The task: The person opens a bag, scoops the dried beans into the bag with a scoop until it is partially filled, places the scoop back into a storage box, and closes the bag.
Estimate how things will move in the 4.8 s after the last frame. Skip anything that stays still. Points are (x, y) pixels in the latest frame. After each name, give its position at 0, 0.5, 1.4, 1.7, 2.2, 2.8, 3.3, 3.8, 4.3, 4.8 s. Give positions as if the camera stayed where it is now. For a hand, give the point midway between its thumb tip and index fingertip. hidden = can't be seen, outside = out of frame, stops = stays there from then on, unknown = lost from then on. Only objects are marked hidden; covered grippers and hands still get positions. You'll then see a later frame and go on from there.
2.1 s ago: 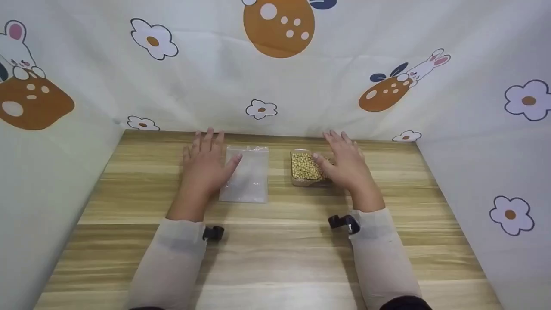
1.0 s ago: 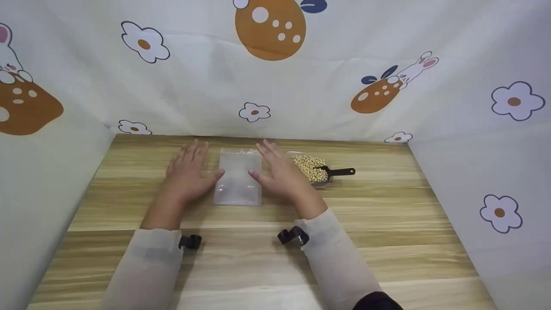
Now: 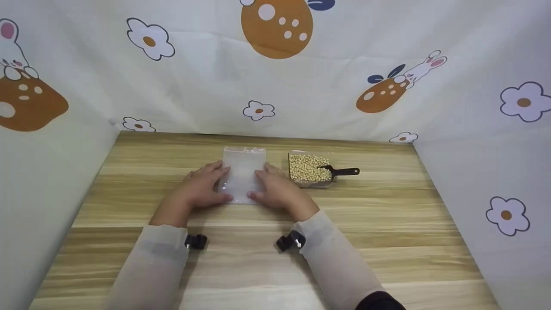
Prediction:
clear plastic zip bag: (242, 176) (242, 175) (239, 173) (236, 171) (241, 169) (247, 166) (262, 165) (269, 180) (269, 175) (268, 186)
right hand: (249, 184) (249, 186) (249, 170) (253, 161) (261, 152) (271, 145) (285, 147) (288, 151) (285, 153) (284, 154)

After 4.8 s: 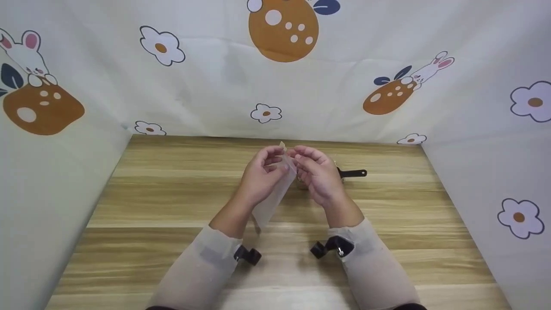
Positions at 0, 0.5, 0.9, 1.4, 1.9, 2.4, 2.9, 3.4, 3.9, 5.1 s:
clear plastic zip bag: (275, 188) (282, 185) (280, 185) (281, 185) (282, 183) (284, 180) (284, 180) (283, 177) (284, 171) (280, 175)
left hand: (282, 159) (285, 154) (286, 153) (287, 157) (288, 159) (289, 158) (291, 159) (290, 161) (286, 161) (268, 158)
right hand: (291, 156) (292, 155) (293, 153) (290, 155) (289, 157) (290, 157) (289, 158) (290, 158) (293, 158) (308, 159)

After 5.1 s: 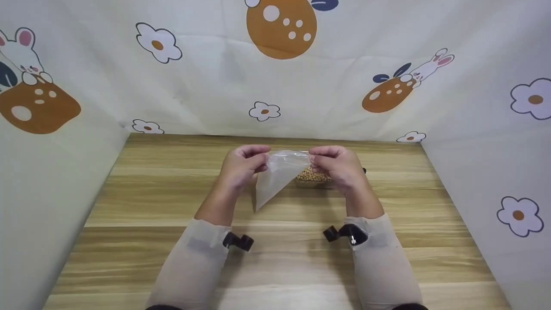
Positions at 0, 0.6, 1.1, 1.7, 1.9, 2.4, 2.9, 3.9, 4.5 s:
clear plastic zip bag: (278, 174) (286, 170) (289, 170) (291, 165) (291, 165) (287, 166) (284, 169) stops
left hand: (266, 156) (275, 157) (289, 165) (284, 160) (281, 158) (276, 157) stops
right hand: (307, 158) (306, 153) (306, 152) (302, 153) (301, 153) (303, 153) (306, 152) (305, 151) (336, 147)

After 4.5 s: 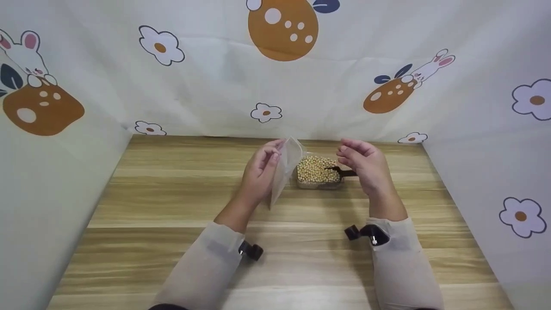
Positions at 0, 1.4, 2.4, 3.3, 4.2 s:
black plastic scoop: (341, 172) (342, 170) (342, 169) (340, 169) (342, 161)
right hand: (337, 148) (339, 174) (339, 175) (341, 172) (346, 166)

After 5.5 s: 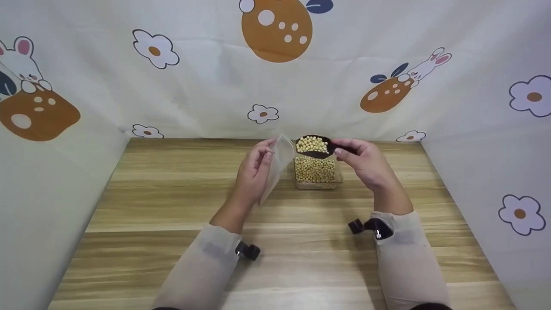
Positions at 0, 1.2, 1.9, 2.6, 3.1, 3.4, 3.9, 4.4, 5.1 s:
black plastic scoop: (320, 146) (306, 142) (307, 143) (314, 142) (336, 151) (339, 161) (335, 171) (334, 173) (331, 174)
right hand: (330, 149) (315, 139) (315, 140) (325, 142) (347, 152) (348, 161) (343, 170) (340, 175) (336, 177)

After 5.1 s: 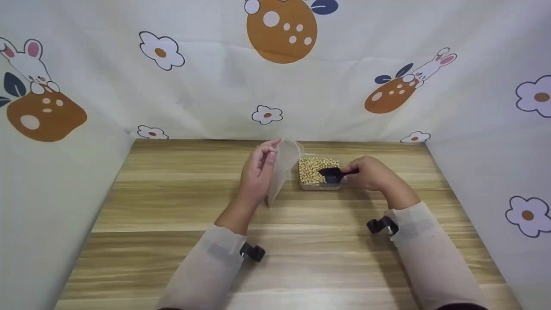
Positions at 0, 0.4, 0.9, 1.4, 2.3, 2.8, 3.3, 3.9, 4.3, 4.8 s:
black plastic scoop: (335, 175) (331, 174) (327, 174) (330, 172) (336, 171) (338, 163) (336, 155) (329, 146) (320, 144) (312, 142)
right hand: (340, 178) (335, 177) (329, 177) (336, 173) (347, 171) (348, 166) (346, 159) (340, 150) (331, 147) (322, 141)

